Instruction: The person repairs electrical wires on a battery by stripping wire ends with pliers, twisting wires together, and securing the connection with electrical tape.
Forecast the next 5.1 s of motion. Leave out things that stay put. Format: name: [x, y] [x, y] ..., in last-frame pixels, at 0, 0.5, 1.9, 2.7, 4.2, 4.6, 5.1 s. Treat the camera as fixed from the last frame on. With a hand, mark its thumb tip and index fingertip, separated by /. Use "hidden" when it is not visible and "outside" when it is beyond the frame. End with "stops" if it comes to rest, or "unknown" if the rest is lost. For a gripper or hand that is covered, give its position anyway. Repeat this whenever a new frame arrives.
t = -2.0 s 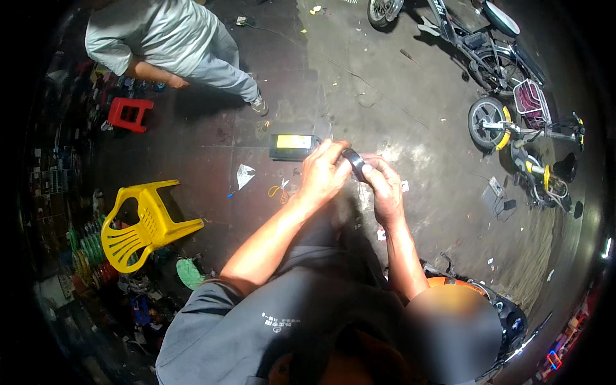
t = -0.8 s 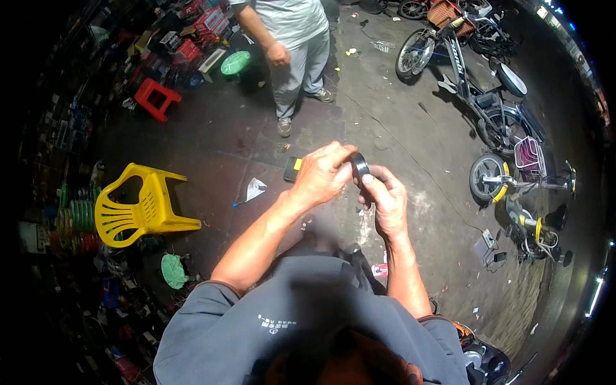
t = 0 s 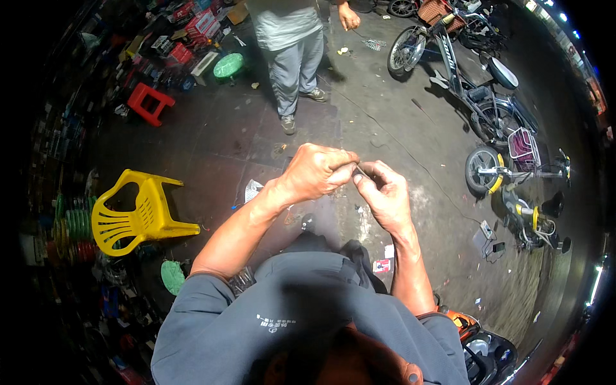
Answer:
black electrical tape roll: [363, 172] [371, 180] [390, 182] [395, 192] [396, 197] [395, 196] [390, 192]
left hand: [350, 166]/[357, 155] [359, 171]/[363, 160] [380, 173]/[383, 169] [387, 184]/[387, 178] [390, 197]/[389, 183] [382, 190]/[389, 180] [381, 190]/[387, 176]

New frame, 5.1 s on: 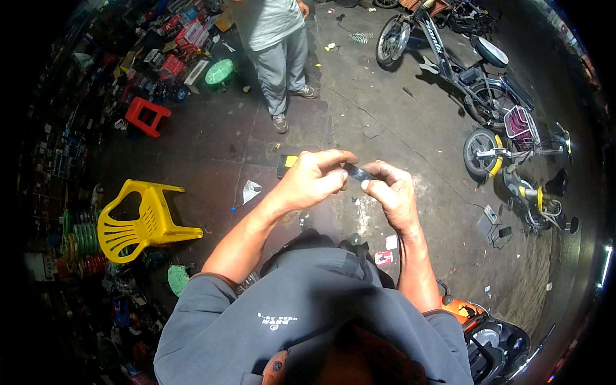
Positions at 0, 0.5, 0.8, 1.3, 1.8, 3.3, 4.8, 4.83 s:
black electrical tape roll: [357, 173] [358, 171] [349, 177] [345, 167] [359, 186] [374, 182] [362, 173] [361, 172]
left hand: [346, 172]/[354, 157] [347, 173]/[351, 158] [342, 167]/[341, 146] [345, 188]/[337, 171] [346, 183]/[351, 166] [364, 176]/[365, 165] [350, 178]/[351, 166] [349, 177]/[350, 166]
right hand: [366, 181]/[360, 172] [367, 176]/[358, 167] [365, 179]/[354, 171] [344, 180]/[348, 166] [356, 190]/[355, 181] [374, 188]/[370, 177] [361, 183]/[362, 166] [360, 183]/[361, 166]

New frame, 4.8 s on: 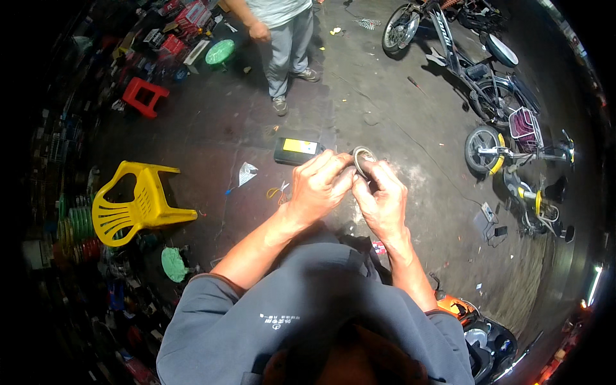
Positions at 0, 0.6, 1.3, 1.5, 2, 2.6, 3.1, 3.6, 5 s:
black electrical tape roll: [364, 163] [348, 170] [289, 193] [290, 184] [311, 178] [313, 174] [318, 174] [318, 174] hidden
battery wires with black connector: hidden hidden [319, 163] [319, 163] [319, 163] [322, 172] stops
left hand: [351, 167]/[352, 156] [345, 176]/[333, 149] [295, 203]/[297, 189] [288, 188]/[291, 180] [307, 174]/[310, 170] [313, 175]/[315, 171] [316, 177]/[319, 171] [318, 175]/[320, 171] [321, 168]/[315, 168]
right hand: [362, 174]/[364, 156] [351, 182]/[348, 168] [300, 190]/[299, 185] [295, 180]/[295, 177] [319, 169]/[313, 172] [324, 175]/[326, 171] [327, 174]/[325, 175] [322, 177]/[321, 177] [322, 173]/[322, 170]

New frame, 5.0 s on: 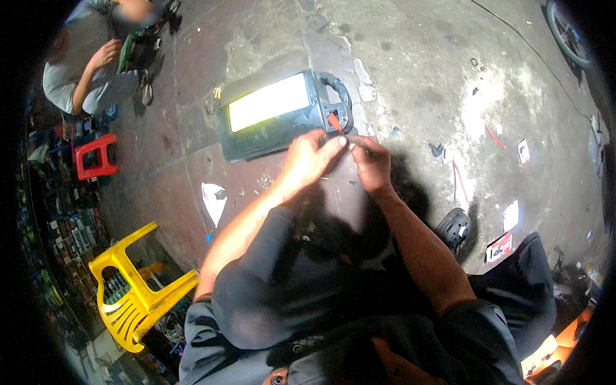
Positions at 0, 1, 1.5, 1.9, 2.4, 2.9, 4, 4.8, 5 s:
black electrical tape roll: hidden [362, 156] [341, 148] [332, 149] [348, 133] [360, 126] [336, 148] [348, 135] [358, 125]
left hand: [345, 135]/[330, 139] [347, 152]/[341, 137] [339, 157]/[333, 145] [332, 154]/[324, 145] [349, 129]/[341, 114] [340, 153]/[343, 138] [334, 158]/[326, 144] [348, 138]/[342, 116] [328, 135]/[329, 128]
right hand: [353, 145]/[350, 136] [356, 131]/[348, 140] [348, 138]/[352, 136] [347, 134]/[345, 138] [348, 142]/[351, 138] [350, 133]/[347, 141] [346, 136]/[346, 136] [339, 145]/[344, 144] [349, 135]/[342, 142]

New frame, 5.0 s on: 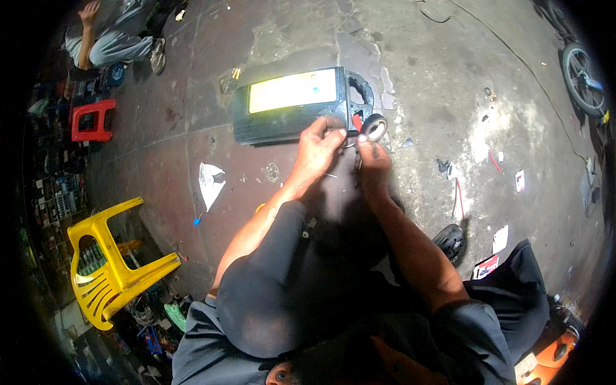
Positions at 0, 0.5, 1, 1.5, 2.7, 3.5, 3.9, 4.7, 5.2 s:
black electrical tape roll: [373, 128] [365, 134] [366, 134] [357, 152] [359, 147] [349, 149] [352, 155] [353, 151] [359, 145]
battery wires with black connector: [357, 147] [358, 153] [365, 152] [366, 149] [366, 158] [361, 153] [360, 152] [360, 160] [360, 157]
left hand: [345, 133]/[346, 126] [350, 153]/[350, 133] [364, 151]/[368, 140] [355, 164]/[358, 146] [357, 160]/[358, 142] [354, 156]/[350, 141] [348, 162]/[346, 151] [356, 157]/[352, 140] [346, 155]/[347, 142]
right hand: [365, 136]/[355, 142] [372, 130]/[348, 139] [374, 128]/[353, 140] [367, 132]/[364, 135] [362, 151]/[356, 151] [368, 137]/[348, 150] [362, 139]/[360, 143] [356, 153]/[356, 155] [367, 145]/[354, 158]

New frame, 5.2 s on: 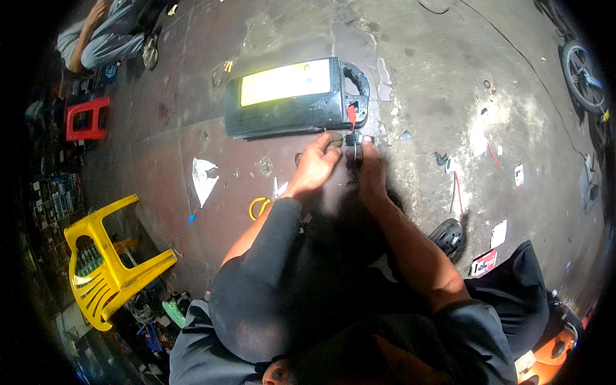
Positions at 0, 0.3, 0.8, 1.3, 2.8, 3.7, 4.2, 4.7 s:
black electrical tape roll: [353, 140] [346, 145] [343, 152] hidden hidden hidden hidden hidden
battery wires with black connector: [355, 151] [359, 150] [354, 144] [353, 141] [368, 151] [358, 148] [346, 136] [333, 134]
left hand: [340, 149]/[342, 137] [343, 155]/[342, 138] [349, 157]/[346, 142] [351, 138]/[349, 143] [346, 139]/[349, 139] [351, 136]/[356, 137] [363, 150]/[355, 136] [349, 135]/[351, 144]
right hand: [362, 139]/[349, 153] [359, 138]/[351, 144] [356, 134]/[356, 135] [353, 134]/[351, 136] [368, 137]/[368, 133] [365, 137]/[362, 134] [360, 127]/[354, 130] [351, 112]/[350, 124]

